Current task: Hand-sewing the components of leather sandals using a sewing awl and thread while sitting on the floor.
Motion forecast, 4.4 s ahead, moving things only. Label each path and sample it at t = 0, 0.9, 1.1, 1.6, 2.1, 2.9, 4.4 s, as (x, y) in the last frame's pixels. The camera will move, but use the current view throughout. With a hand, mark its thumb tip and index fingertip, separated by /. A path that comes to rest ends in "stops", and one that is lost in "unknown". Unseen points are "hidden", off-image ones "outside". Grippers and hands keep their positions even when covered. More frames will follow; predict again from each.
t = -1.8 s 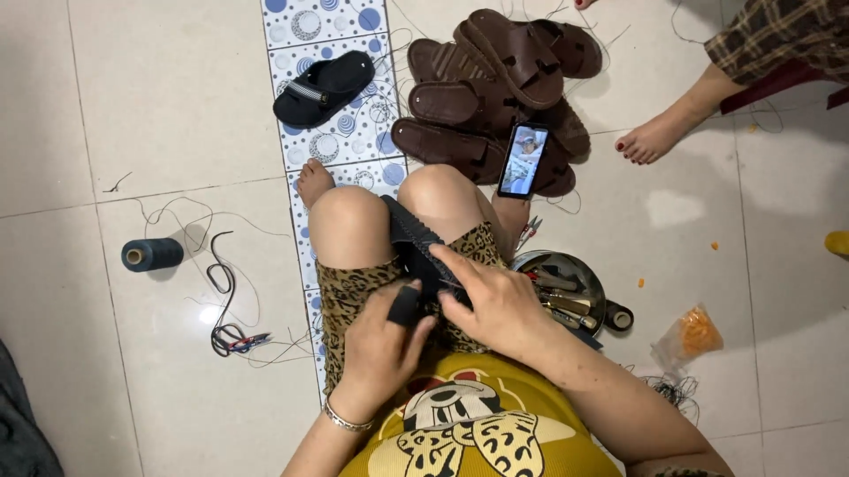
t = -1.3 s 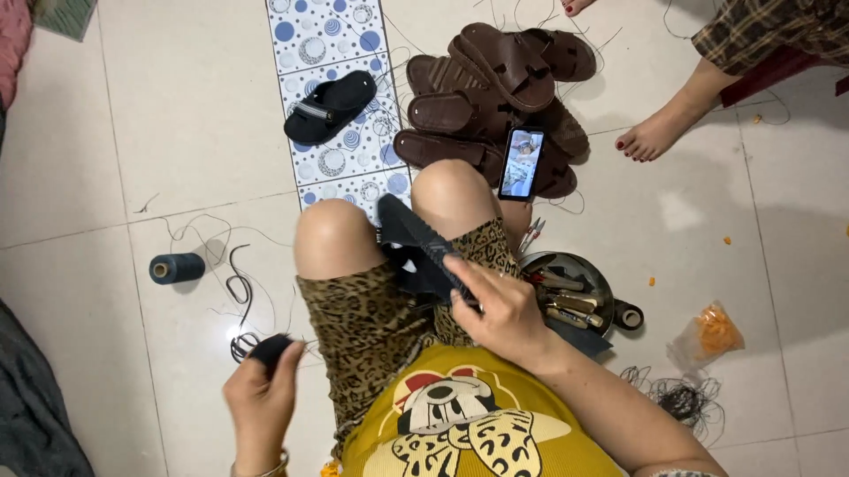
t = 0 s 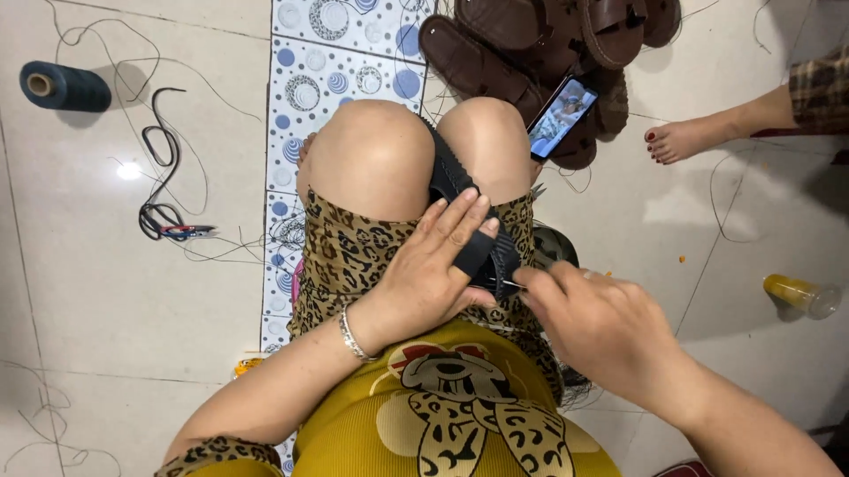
black sandal: (467, 212) (467, 225) (467, 224) (467, 226) (465, 222) (464, 231) (465, 235)
sewing awl: (528, 285) (515, 290) (515, 291) (512, 294) (573, 302) (740, 280) (557, 331)
dark sewing thread: hidden hidden hidden (477, 284) (532, 298) (463, 294) (501, 308)
left hand: (501, 309)/(495, 224) (479, 335)/(464, 337) (501, 341)/(459, 318) (471, 297)/(479, 284) (505, 310)/(491, 299) (412, 326)/(383, 348) (469, 322)/(437, 323)
right hand: (545, 298)/(526, 278) (521, 298)/(525, 282) (519, 298)/(524, 281) (515, 300)/(516, 283) (566, 308)/(552, 311) (768, 223)/(777, 222) (522, 314)/(513, 302)

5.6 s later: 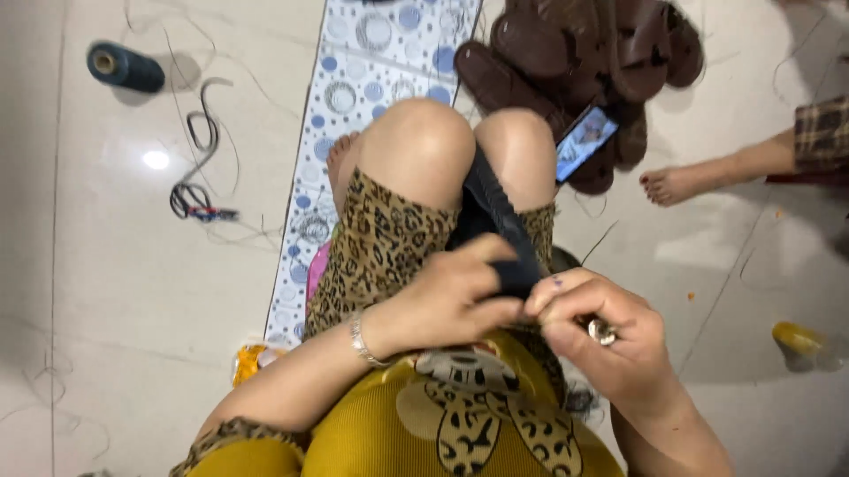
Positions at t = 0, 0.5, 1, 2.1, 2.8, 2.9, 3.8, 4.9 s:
black sandal: (495, 225) (488, 242) (496, 230) (494, 232) (487, 235) stops
sewing awl: (600, 329) (550, 311) (565, 291) (626, 317) (634, 283) (785, 250) (579, 335) hidden
dark sewing thread: (528, 313) (470, 288) hidden hidden (565, 264) (610, 262) (518, 311) (467, 267)
left hand: (514, 306)/(492, 291) (331, 196)/(314, 174) (519, 308)/(505, 229) (507, 282)/(487, 269) (463, 284)/(463, 296) (440, 310)/(408, 327) (489, 322)/(447, 332) (383, 175)/(416, 185)
right hand: (555, 319)/(550, 321) (568, 327)/(542, 284) (564, 317)/(541, 287) (605, 325)/(589, 293) (628, 257)/(619, 266) (755, 224)/(751, 227) (544, 347)/(535, 322) (531, 315)/(526, 297)

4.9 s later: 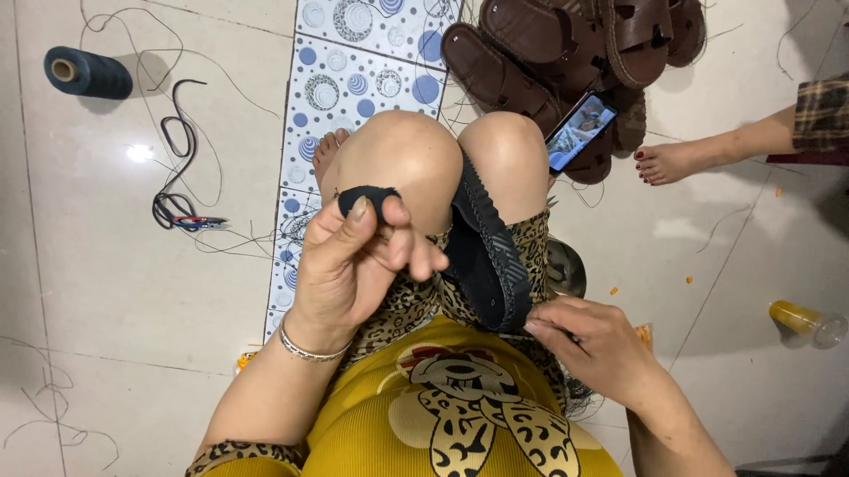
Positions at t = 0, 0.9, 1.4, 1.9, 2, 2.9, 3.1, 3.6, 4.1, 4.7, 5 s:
black sandal: (487, 248) (487, 248) (483, 227) (481, 212) (481, 212) (485, 190) (485, 194) (483, 197) (486, 197) stops
sewing awl: hidden (666, 272) (638, 290) (620, 302) (609, 302) (521, 303) (517, 307) (516, 311) (598, 335) (590, 324) (584, 348)
dark sewing thread: (464, 289) hidden hidden hidden hidden hidden hidden hidden (539, 322) (535, 320) (520, 321)
left hand: (366, 207)/(404, 216) (317, 270)/(334, 291) (465, 346)/(453, 330) (345, 258)/(308, 234) (420, 309)/(408, 242) (515, 330)/(512, 240) (502, 345)/(492, 273) (482, 318)/(497, 300) (511, 336)/(519, 263) (503, 304)/(505, 269) (486, 294)/(498, 282)
right hand: (534, 327)/(527, 306) (646, 269)/(599, 242) (523, 282)/(531, 248) (609, 307)/(625, 245) (588, 342)/(580, 296) (537, 318)/(537, 302) (528, 321)/(538, 312) (525, 320)/(527, 305) (568, 339)/(554, 318) (559, 321)/(542, 334) (555, 354)/(557, 381)

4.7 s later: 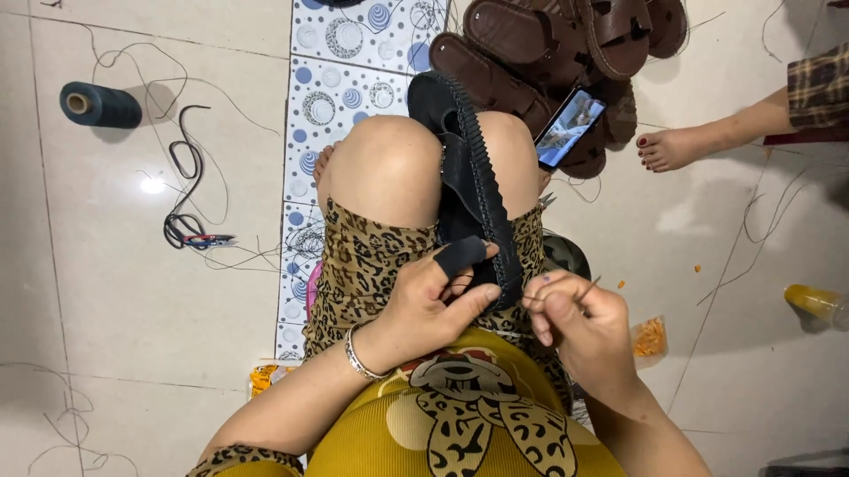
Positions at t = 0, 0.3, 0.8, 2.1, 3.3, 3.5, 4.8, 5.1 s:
sewing awl: (578, 299) (573, 321) (767, 263) (593, 275) (514, 290) (504, 282) (579, 291) (616, 303)
dark sewing thread: (525, 299) (509, 300) (621, 259) hidden hidden hidden (520, 288) (545, 296)
left hand: (494, 287)/(492, 252) (474, 276)/(485, 264) (339, 228)/(334, 226) (402, 287)/(381, 305) (496, 325)/(468, 284) (483, 332)/(471, 330) (507, 301)/(493, 230) (485, 271)/(488, 235)
right hand: (548, 298)/(534, 314) (544, 329)/(550, 357) (728, 230)/(730, 242) (566, 292)/(568, 233) (519, 299)/(519, 279) (526, 294)/(522, 282) (558, 296)/(542, 285) (607, 289)/(602, 313)

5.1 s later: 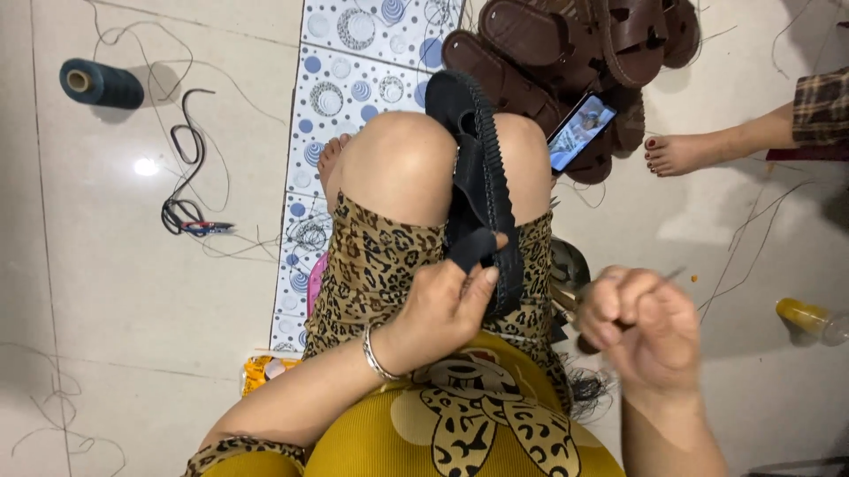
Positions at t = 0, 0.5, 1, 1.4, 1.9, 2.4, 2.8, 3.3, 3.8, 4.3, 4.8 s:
sewing awl: (629, 313) (582, 330) (660, 269) (610, 274) (599, 267) (583, 257) (555, 284) (549, 279) (513, 283) (605, 287) (587, 272)
dark sewing thread: (557, 302) (526, 310) (599, 251) hidden hidden hidden (476, 286) (501, 284) (525, 282) (547, 280) hidden
left hand: (496, 274)/(501, 237) (482, 271)/(490, 246) (413, 270)/(409, 265) (482, 326)/(448, 330) (480, 283)/(443, 294) (355, 256)/(342, 252) (454, 282)/(413, 202) (516, 312)/(501, 225) (491, 349)/(487, 345) (473, 264)/(478, 250) (523, 311)/(499, 264)
right hand: (621, 299)/(614, 322) (553, 324)/(558, 355) (657, 241)/(653, 254) (586, 254)/(589, 215) (570, 251)/(564, 297) (562, 287)/(557, 230) (581, 304)/(527, 277) (576, 313)/(533, 282) (562, 296)/(533, 271) (654, 324)/(615, 277) (587, 275)/(554, 308)

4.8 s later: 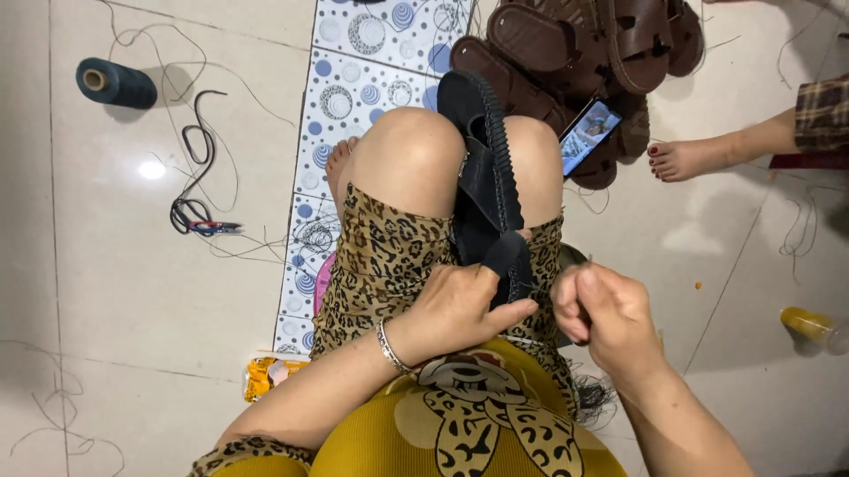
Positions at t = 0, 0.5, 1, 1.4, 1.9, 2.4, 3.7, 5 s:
black sandal: (487, 188) (473, 200) (458, 201) (462, 188) (468, 188) (451, 194) (462, 201) (456, 194)
sewing awl: (589, 268) (779, 369) hidden hidden hidden (484, 298) hidden hidden
left hand: (526, 307)/(501, 260) (361, 253)/(363, 281) (477, 347)/(410, 335) (470, 315)/(418, 332) (472, 319)/(422, 336) (426, 323)/(401, 334) (452, 328)/(455, 293) (455, 329)/(404, 332)
right hand: (588, 270)/(556, 303) outside (502, 324)/(486, 291) (518, 320)/(469, 291) (484, 310)/(471, 293) (474, 309)/(475, 262) (514, 326)/(492, 289) (478, 323)/(456, 296)

